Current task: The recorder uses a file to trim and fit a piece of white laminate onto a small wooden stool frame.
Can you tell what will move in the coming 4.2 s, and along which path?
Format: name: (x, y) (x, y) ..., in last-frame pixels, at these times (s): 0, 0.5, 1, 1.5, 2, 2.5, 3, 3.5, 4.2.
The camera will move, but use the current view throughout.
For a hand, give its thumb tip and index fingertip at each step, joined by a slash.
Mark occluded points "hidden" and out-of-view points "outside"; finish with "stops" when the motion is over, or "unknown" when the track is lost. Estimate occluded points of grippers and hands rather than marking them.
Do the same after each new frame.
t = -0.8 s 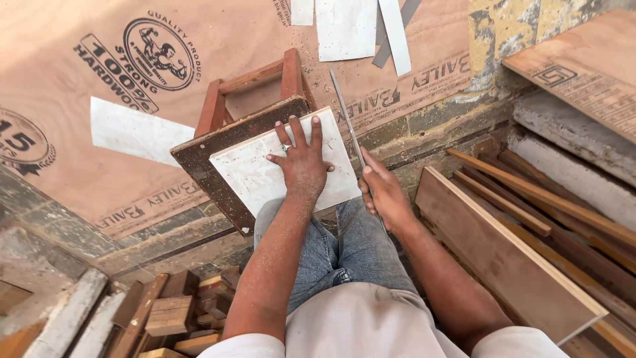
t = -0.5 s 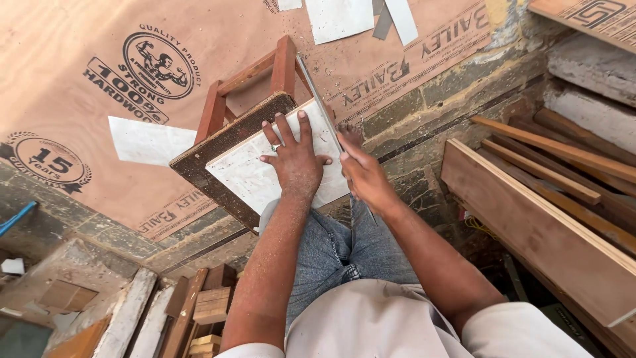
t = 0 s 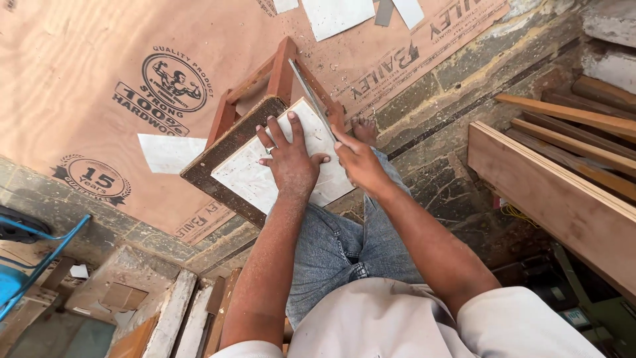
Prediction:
white laminated square board: (282, 162) (283, 165) (271, 166) (268, 165) (269, 170) (271, 173) (291, 175) (311, 163) (299, 135)
long metal file: (323, 117) (326, 128) (339, 183) (341, 167) (332, 156) (345, 148) (369, 147) (370, 74) (292, 5)
left hand: (329, 159)/(289, 112) (325, 161)/(281, 116) (329, 184)/(296, 141) (329, 184)/(293, 140) (329, 190)/(290, 144) (330, 190)/(289, 146) (288, 144)/(296, 118) (281, 142)/(263, 109) (259, 131)/(226, 121)
right hand: (336, 149)/(333, 129) (341, 159)/(337, 142) (353, 211)/(350, 190) (355, 200)/(352, 179) (352, 192)/(348, 172) (348, 185)/(354, 165) (353, 181)/(363, 169) (362, 124)/(373, 103) (313, 55)/(314, 20)

